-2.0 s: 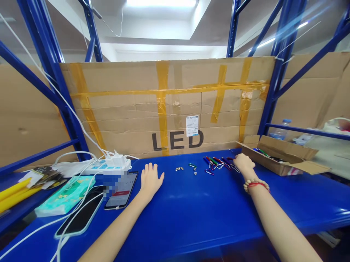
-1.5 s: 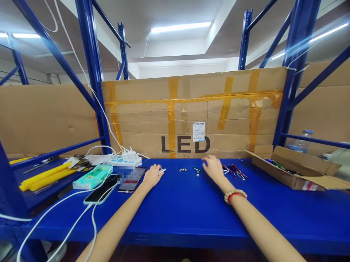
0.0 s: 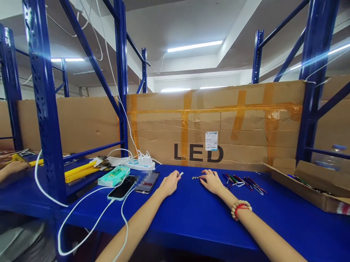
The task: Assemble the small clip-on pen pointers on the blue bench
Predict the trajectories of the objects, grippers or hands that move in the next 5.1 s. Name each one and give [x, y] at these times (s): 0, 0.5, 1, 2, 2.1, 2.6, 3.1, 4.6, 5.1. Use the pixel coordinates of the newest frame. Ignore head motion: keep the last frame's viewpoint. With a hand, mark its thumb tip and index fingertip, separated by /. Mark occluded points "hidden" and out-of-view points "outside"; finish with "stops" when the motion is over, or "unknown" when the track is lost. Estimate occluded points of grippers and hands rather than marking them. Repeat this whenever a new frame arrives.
silver pointer barrel: [180, 175] [193, 174] [189, 171] [193, 176] [193, 176] [191, 176] [193, 177] [195, 177] [196, 177]
left hand: [179, 176]/[179, 177] [187, 176]/[190, 173] [187, 174]/[187, 170] [192, 178]/[192, 177] [192, 178]/[192, 176] [192, 179]/[191, 177] [193, 179]/[192, 178] [195, 179]/[197, 177] [195, 179]/[198, 178]

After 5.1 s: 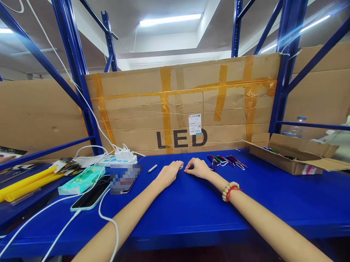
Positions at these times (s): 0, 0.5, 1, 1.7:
button cell battery: [184, 170] [182, 159] [179, 160] [178, 161]
right hand: [185, 170]/[187, 170] [182, 160]/[183, 160] [180, 161]/[181, 161] [180, 163]/[180, 164]

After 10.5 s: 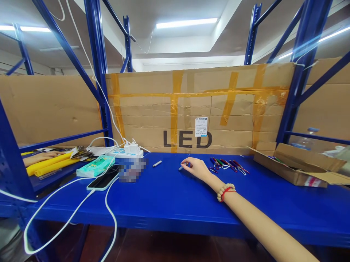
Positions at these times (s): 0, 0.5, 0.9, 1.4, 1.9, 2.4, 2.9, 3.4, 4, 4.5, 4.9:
silver pointer barrel: [181, 167] [189, 156] [185, 160] [175, 158] [182, 162] [186, 170] stops
right hand: [183, 164]/[183, 165] [191, 154]/[190, 157] [187, 157]/[185, 157] [187, 163]/[184, 161] [187, 165]/[184, 164] [190, 167]/[188, 167] [190, 167]/[187, 166] stops

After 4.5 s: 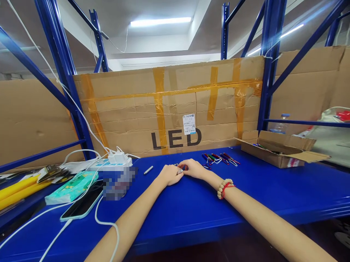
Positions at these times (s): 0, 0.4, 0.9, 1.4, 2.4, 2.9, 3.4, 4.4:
button cell battery: hidden hidden hidden hidden hidden [181, 170] [180, 171] [178, 157]
left hand: [181, 172]/[177, 178] [181, 172]/[178, 178] [181, 172]/[177, 178] [181, 172]/[178, 179] [178, 167]/[176, 174] [177, 165]/[173, 172] [178, 166]/[174, 174] [177, 164]/[175, 171]
right hand: [182, 172]/[177, 169] [182, 172]/[178, 169] [182, 172]/[178, 170] [182, 172]/[178, 170] [183, 171]/[178, 166] [182, 170]/[182, 170] [181, 171]/[182, 170] [179, 158]/[179, 159]

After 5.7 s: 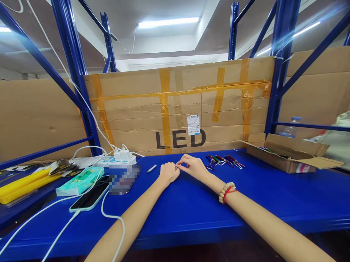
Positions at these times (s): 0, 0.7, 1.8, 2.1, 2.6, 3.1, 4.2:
small silver end cap: hidden hidden [192, 166] [191, 167] [182, 164] [185, 168] [185, 168]
left hand: [177, 166]/[175, 170] [179, 165]/[175, 171] [183, 163]/[178, 170] [183, 164]/[179, 170] [182, 167]/[179, 172] [184, 169]/[181, 175] [186, 169]/[181, 175]
right hand: [178, 165]/[178, 165] [180, 163]/[181, 163] [193, 168]/[193, 167] [193, 167]/[193, 167] [183, 162]/[183, 163] [184, 167]/[185, 168] [184, 168]/[186, 169]

